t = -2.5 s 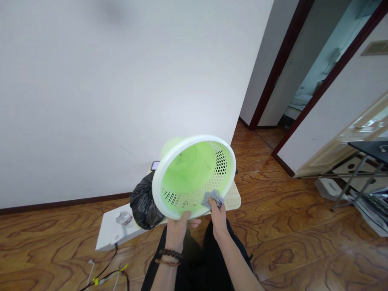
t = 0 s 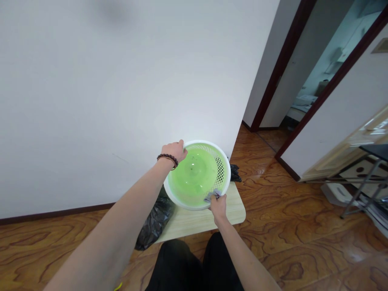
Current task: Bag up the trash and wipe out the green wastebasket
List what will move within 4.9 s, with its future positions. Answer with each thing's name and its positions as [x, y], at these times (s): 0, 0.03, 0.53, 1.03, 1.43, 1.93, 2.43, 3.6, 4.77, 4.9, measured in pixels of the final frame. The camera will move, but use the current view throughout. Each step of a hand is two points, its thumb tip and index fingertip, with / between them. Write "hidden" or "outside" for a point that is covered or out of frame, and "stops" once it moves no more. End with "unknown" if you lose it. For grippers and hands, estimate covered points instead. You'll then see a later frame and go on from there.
green wastebasket with white rim: [197, 175] [198, 174] [199, 173] [200, 173] [200, 176] [201, 176] [200, 178] stops
gray cleaning cloth: [213, 195] [213, 194] [212, 194] [213, 195] [213, 196] [214, 196] [209, 201] [221, 193] [204, 206] [201, 206]
left hand: [188, 150]/[183, 146] [188, 149]/[184, 145] [190, 148]/[185, 145] [189, 149]/[185, 144] [189, 151]/[184, 147] [190, 152]/[189, 146] [190, 154]/[190, 150] [193, 156]/[191, 152] [191, 156]/[189, 153] [190, 156]/[188, 153]
right hand: [214, 195]/[218, 194] [214, 195]/[218, 194] [212, 195]/[218, 192] [210, 196]/[218, 191] [210, 197]/[219, 194] [213, 197]/[220, 194] [208, 202]/[215, 200] [218, 195]/[224, 192] [202, 205]/[207, 203] [201, 206]/[205, 203]

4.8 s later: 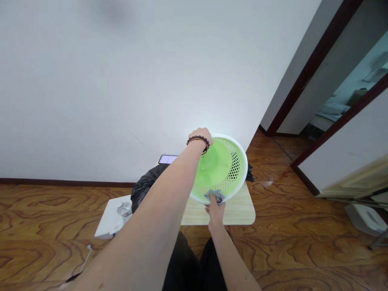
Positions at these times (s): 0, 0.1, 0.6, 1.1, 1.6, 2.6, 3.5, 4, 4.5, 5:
gray cleaning cloth: [214, 196] [210, 195] [211, 196] [222, 193] [234, 189] [215, 195] [208, 196] [230, 192] [223, 195] [217, 196]

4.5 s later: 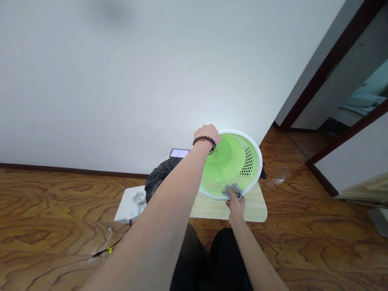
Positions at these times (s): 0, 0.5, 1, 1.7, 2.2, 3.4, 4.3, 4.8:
green wastebasket with white rim: [230, 164] [224, 167] [227, 172] [217, 182] [220, 186] [242, 191] [227, 181] [231, 187]
gray cleaning cloth: [232, 191] [226, 191] [234, 195] [230, 213] [242, 217] [220, 204] [212, 199] [212, 200]
left hand: [217, 137]/[213, 135] [208, 142]/[207, 140] [207, 162]/[199, 149] [207, 226]/[195, 213] [211, 226]/[205, 219] [217, 232]/[214, 225] [209, 212]/[205, 209] [211, 226]/[206, 219]
right hand: [230, 189]/[234, 191] [223, 190]/[226, 189] [231, 195]/[233, 194] [228, 213]/[231, 208] [241, 217]/[258, 208] [227, 210]/[222, 201] [215, 201]/[213, 199] [217, 204]/[213, 199]

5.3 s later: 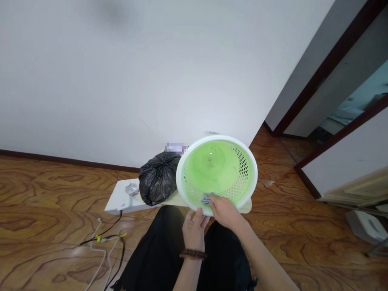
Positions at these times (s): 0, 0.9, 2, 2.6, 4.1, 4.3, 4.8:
green wastebasket with white rim: [217, 175] [212, 166] [218, 158] stops
gray cleaning cloth: [207, 199] [205, 187] [205, 175] [201, 175] [203, 170] [207, 163] [200, 172]
left hand: [200, 209]/[199, 205] [210, 136]/[212, 130] [212, 134]/[220, 128] [211, 134]/[217, 130] [212, 134]/[214, 131] stops
right hand: [213, 205]/[208, 200] [213, 200]/[204, 185] [208, 177]/[206, 175] [206, 179]/[203, 177] [206, 171]/[205, 168] [210, 167]/[208, 164] [205, 174]/[202, 173]

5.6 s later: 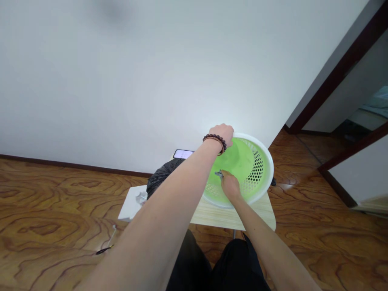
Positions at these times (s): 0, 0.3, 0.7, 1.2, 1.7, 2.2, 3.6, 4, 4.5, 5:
gray cleaning cloth: [219, 174] [215, 178] [215, 199] [218, 175] [219, 195] [223, 177] [215, 180] [216, 202] [218, 179] [217, 200]
right hand: [225, 176]/[221, 169] [221, 182]/[217, 180] [222, 205]/[212, 199] [227, 181]/[220, 175] [226, 201]/[217, 194] [230, 182]/[225, 175] [219, 182]/[218, 180] [225, 209]/[218, 198] [224, 181]/[221, 178] [226, 207]/[218, 198]

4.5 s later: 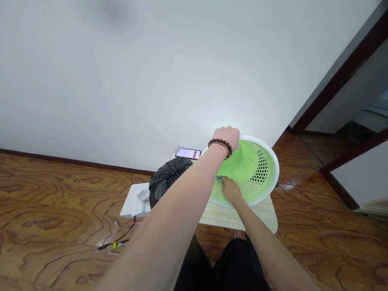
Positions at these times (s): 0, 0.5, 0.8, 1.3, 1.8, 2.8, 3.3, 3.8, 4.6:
green wastebasket with white rim: [244, 171] [241, 170] [241, 170] [242, 171] [241, 171] [239, 172] [235, 170] [237, 171] [246, 170]
gray cleaning cloth: [220, 179] [220, 201] [231, 182] [216, 181] [214, 186] [224, 187] [223, 187] [223, 190] [222, 179]
right hand: [226, 182]/[223, 178] [228, 208]/[220, 198] [237, 190]/[232, 182] [212, 190]/[216, 179] [213, 202]/[215, 183] [222, 203]/[220, 188] [223, 205]/[221, 187] [226, 207]/[222, 189] [226, 183]/[225, 180]

